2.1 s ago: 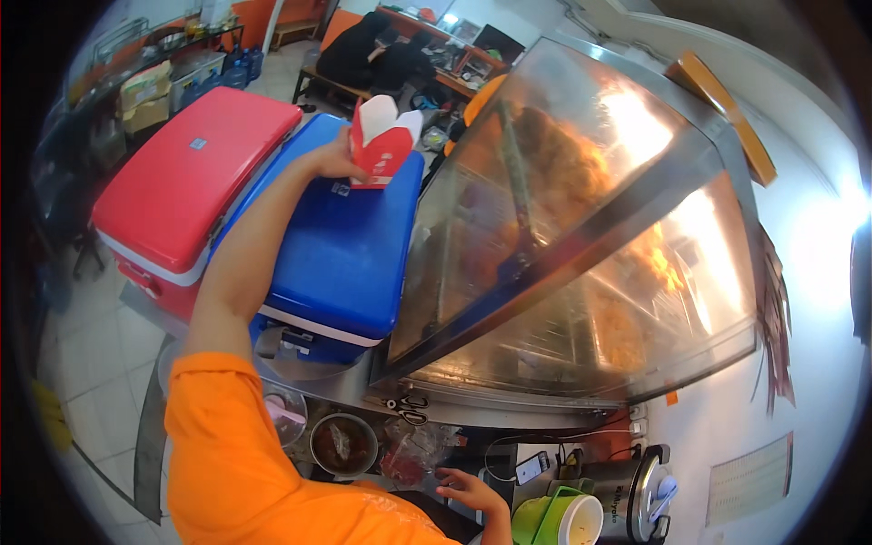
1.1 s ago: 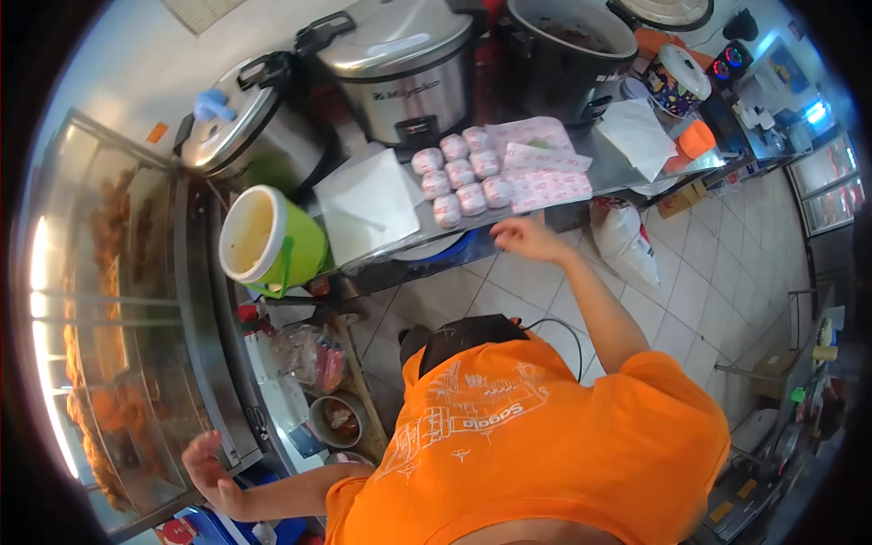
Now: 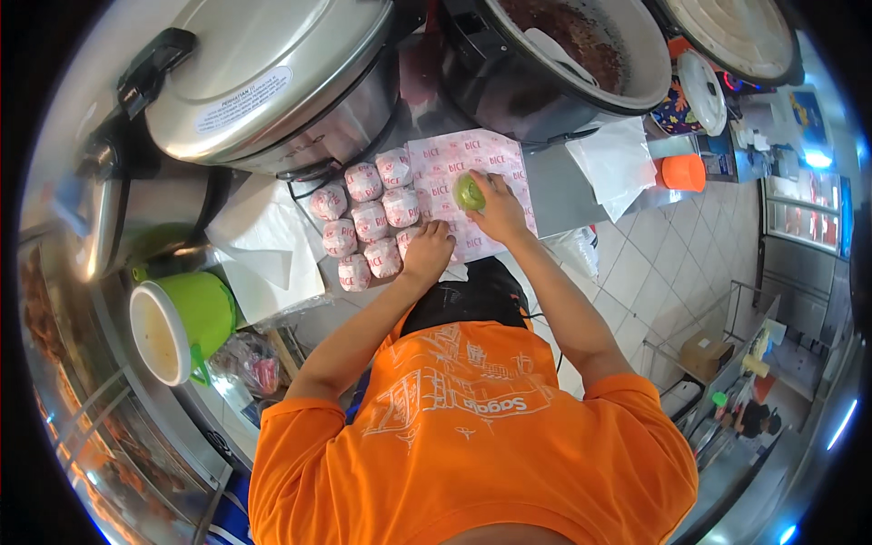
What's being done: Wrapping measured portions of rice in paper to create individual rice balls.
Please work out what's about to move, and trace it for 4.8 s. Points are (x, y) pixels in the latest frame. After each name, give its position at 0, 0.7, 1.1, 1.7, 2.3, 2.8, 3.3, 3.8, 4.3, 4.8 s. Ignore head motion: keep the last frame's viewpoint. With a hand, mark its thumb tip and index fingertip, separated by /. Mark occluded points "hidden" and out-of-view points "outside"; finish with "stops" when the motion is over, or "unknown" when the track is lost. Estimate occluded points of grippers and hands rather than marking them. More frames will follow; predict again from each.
small green rice mold cup: (469, 192) (463, 197) (550, 185) (568, 180) stops
left hand: (445, 243)/(445, 237) (409, 133)/(413, 127) (419, 162)/(421, 156) (441, 208)/(465, 183) (490, 236)/(483, 207) (458, 209)/(450, 198) (441, 188)/(433, 188) (452, 201)/(449, 197) (447, 199)/(446, 195) (448, 189)/(448, 185)
right hand: (471, 211)/(473, 169) (463, 215)/(468, 173) (535, 191)/(557, 161) (507, 170)/(497, 153) (516, 207)/(521, 178) (490, 206)/(488, 189) (489, 184)/(493, 183) (496, 196)/(490, 191) (490, 192)/(485, 187) (486, 180)/(482, 172)

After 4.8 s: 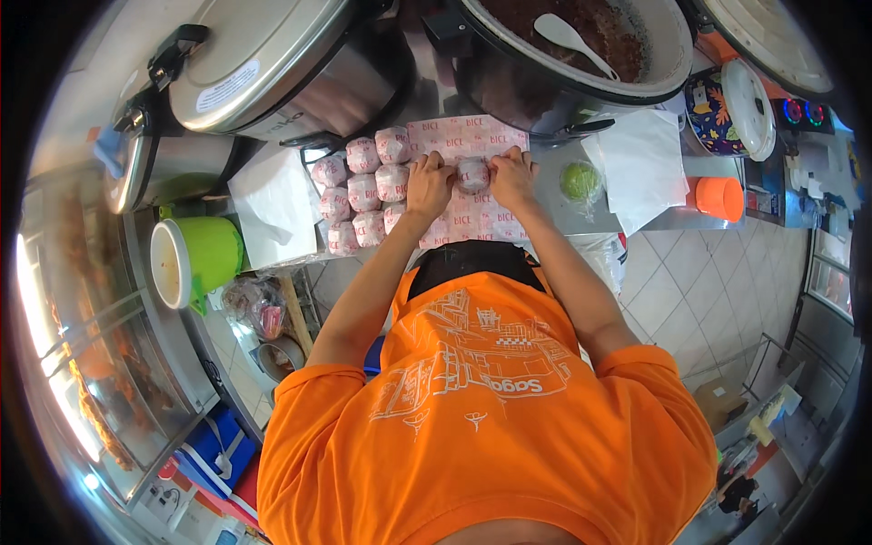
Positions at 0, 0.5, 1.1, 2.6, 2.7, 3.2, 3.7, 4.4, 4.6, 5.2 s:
small green rice mold cup: (579, 181) (579, 181) (579, 181) (579, 181) (579, 181) (579, 181) (579, 181) (577, 204) (575, 225) (568, 240)
rice portion with printed paper wrapper: (471, 176) (467, 186) (463, 195) (368, 193) (362, 198) (317, 230) stops
left hand: (451, 174)/(452, 170) (447, 189)/(442, 165) (454, 193)/(432, 140) (359, 190)/(366, 184) (357, 194)/(363, 188) (321, 232)/(300, 223) (280, 212)/(281, 210) (574, 204)/(555, 142) (557, 221)/(548, 188) (567, 250)/(543, 208)
right hand: (494, 170)/(491, 162) (490, 162)/(479, 159) (457, 149)/(447, 158) (392, 204)/(387, 185) (385, 205)/(379, 191) (531, 228)/(528, 224) (644, 285)/(655, 274) (581, 233)/(557, 190) (624, 224)/(607, 200) (573, 47)/(578, 43)

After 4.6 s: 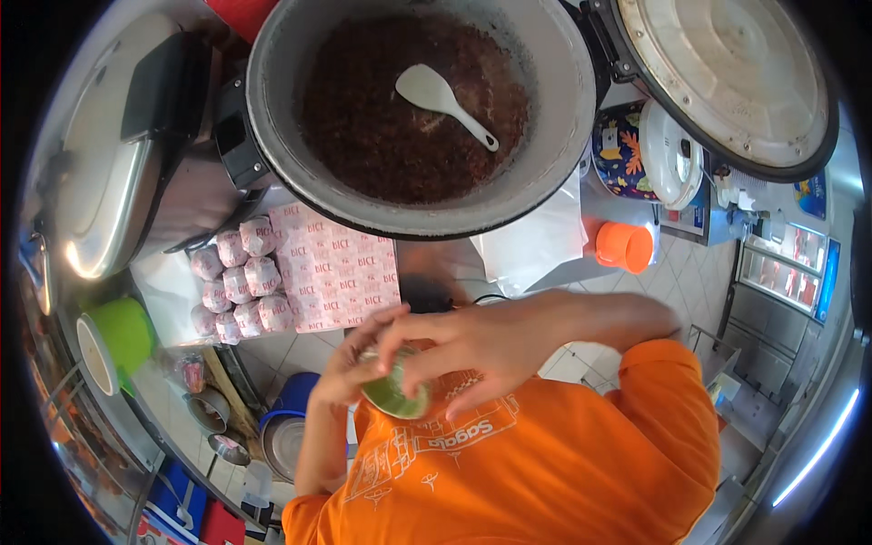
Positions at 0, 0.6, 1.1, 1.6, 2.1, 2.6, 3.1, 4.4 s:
small green rice mold cup: (396, 384) (424, 346) (388, 262) (404, 270) (409, 262) (414, 262) (390, 259) (333, 268)
white rice paddle: (440, 101) (431, 88) (390, 36) (411, 97) (397, 133) (436, 63) (485, 112) (440, 173)
left hand: (391, 361)/(396, 301) (425, 353)/(400, 310) (381, 265)/(359, 221) (382, 252)/(350, 208) (392, 245)/(354, 203) (392, 242)/(354, 198) (372, 238)/(351, 198) (324, 261)/(320, 219)
right hand: (443, 391)/(421, 374) (446, 103)/(456, 93) (418, 33)/(416, 33) (457, 97)/(455, 98) (425, 126)/(431, 118) (463, 80)/(467, 77) (509, 123)/(520, 118) (488, 153)/(494, 153)

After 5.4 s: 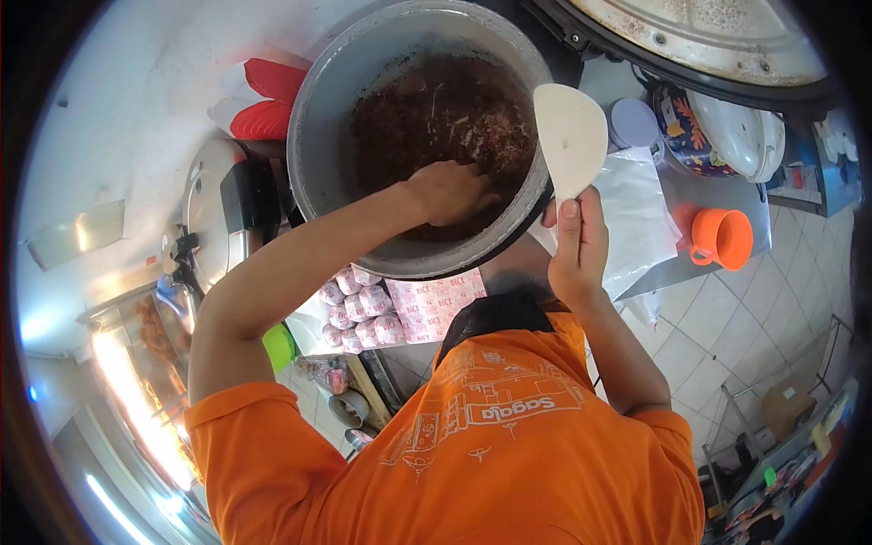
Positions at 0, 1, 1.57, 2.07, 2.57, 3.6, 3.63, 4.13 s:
small green rice mold cup: hidden (356, 175) (384, 144) (368, 163) (350, 159) (305, 342) (315, 343) (426, 299)
white rice paddle: (570, 150) (411, 155) (393, 146) (416, 124) (379, 140) (418, 189) stops
left hand: (491, 194)/(475, 183) (317, 126)/(376, 102) (334, 113)/(391, 99) (321, 116)/(371, 109) (323, 126)/(338, 105) (262, 285)/(321, 256) (279, 291)/(335, 268) (383, 265)/(388, 249)
right hand: (571, 198)/(555, 181) (448, 223)/(416, 171) (453, 195)/(427, 158) (458, 162)/(431, 143) (424, 161)/(403, 132) (398, 202)/(389, 172) (392, 240)/(382, 213) (429, 287)/(433, 262)

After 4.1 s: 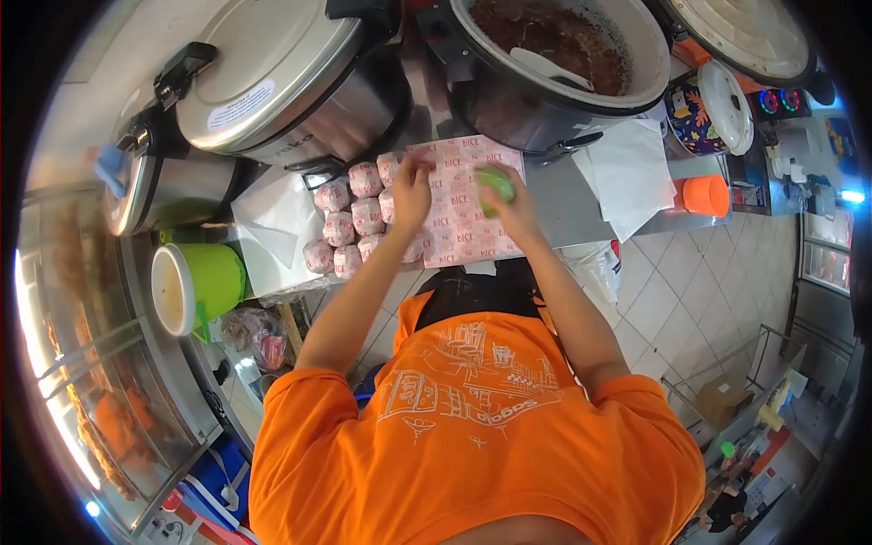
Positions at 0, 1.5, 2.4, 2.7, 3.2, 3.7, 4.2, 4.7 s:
small green rice mold cup: (495, 188) (576, 195) stops
rice portion with printed paper wrapper: (463, 204) (463, 204) (465, 202) (468, 201) (470, 200) (478, 214) (475, 205) (469, 195)
left hand: (425, 161)/(430, 149) (449, 169)/(442, 156) (451, 189)/(469, 160) (451, 188)/(463, 169) (428, 195)/(461, 174) (486, 239)/(482, 205) (464, 215)/(456, 198) (442, 189)/(435, 186)
right hand: (490, 181)/(486, 165) (523, 188)/(527, 160) (496, 169)/(490, 158) (507, 170)/(512, 161) (508, 173)/(512, 159) (511, 220)/(523, 187) (494, 219)/(489, 203) (494, 183)/(495, 182)

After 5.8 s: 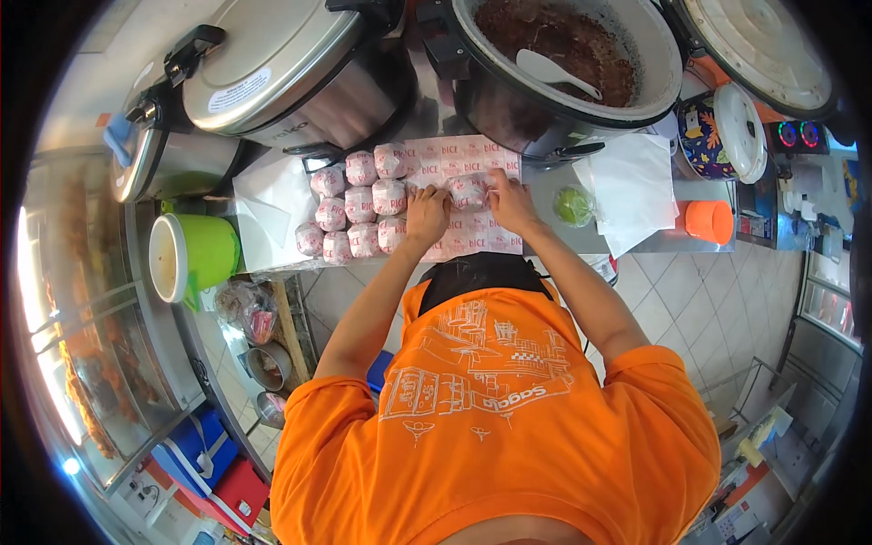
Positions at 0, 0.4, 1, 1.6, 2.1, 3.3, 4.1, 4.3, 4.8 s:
small green rice mold cup: (572, 204) (572, 204) (572, 204) (572, 204) (572, 204) (568, 204) (529, 267) (531, 262) (520, 43)
white rice paddle: (553, 72) (553, 72) (553, 72) (553, 72) (553, 72) (553, 72) (553, 72) (553, 72) (588, 2)
rice portion with printed paper wrapper: (467, 191) (471, 189) (481, 197) (468, 200) (449, 197) (369, 208) (376, 197) (376, 197) hidden
left hand: (448, 198)/(448, 190) (448, 188)/(448, 183) (454, 194)/(455, 177) (458, 187)/(436, 168) (453, 216)/(453, 187) (373, 211)/(354, 193) (526, 258)/(525, 238) (518, 271)/(514, 233) (511, 25)/(484, 31)
right hand: (494, 191)/(492, 183) (492, 178)/(489, 174) (498, 183)/(486, 166) (483, 160)/(473, 174) (463, 170)/(458, 171) (564, 216)/(578, 181) (601, 67)/(595, 64) (583, 82)/(578, 68) (606, 25)/(611, 17)

